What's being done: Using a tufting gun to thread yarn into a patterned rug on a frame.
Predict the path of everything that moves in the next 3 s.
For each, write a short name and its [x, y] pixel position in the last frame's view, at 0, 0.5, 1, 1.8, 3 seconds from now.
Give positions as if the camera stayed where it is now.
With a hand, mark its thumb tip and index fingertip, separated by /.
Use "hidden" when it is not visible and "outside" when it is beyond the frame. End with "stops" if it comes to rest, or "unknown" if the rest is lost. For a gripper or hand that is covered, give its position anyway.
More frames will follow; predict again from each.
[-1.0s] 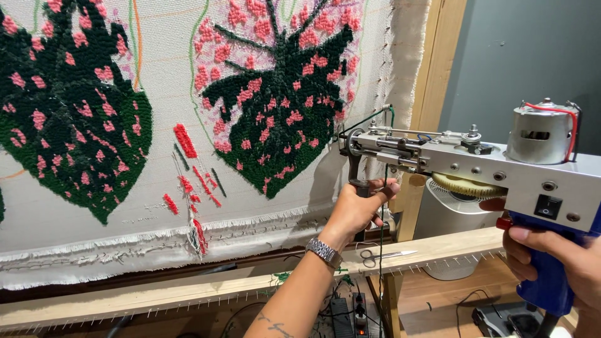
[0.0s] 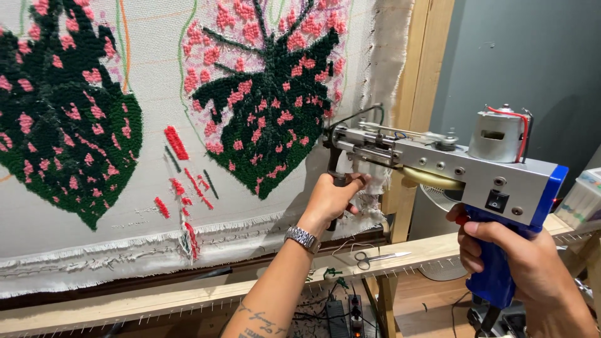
silver tufting gun with blue handle: [460, 174] [460, 169] [483, 168] [544, 162] [527, 169]
dark green yarn strand: [393, 202] [402, 200] [371, 99] [413, 190] [409, 198]
left hand: [364, 179]/[368, 180] [364, 173]/[365, 174] [371, 176]/[376, 165] [420, 191]/[422, 193] [415, 191]/[416, 193]
right hand: [471, 224]/[458, 221] [468, 223]/[454, 213] [496, 225]/[476, 213] [587, 234]/[529, 210] [562, 231]/[523, 227]

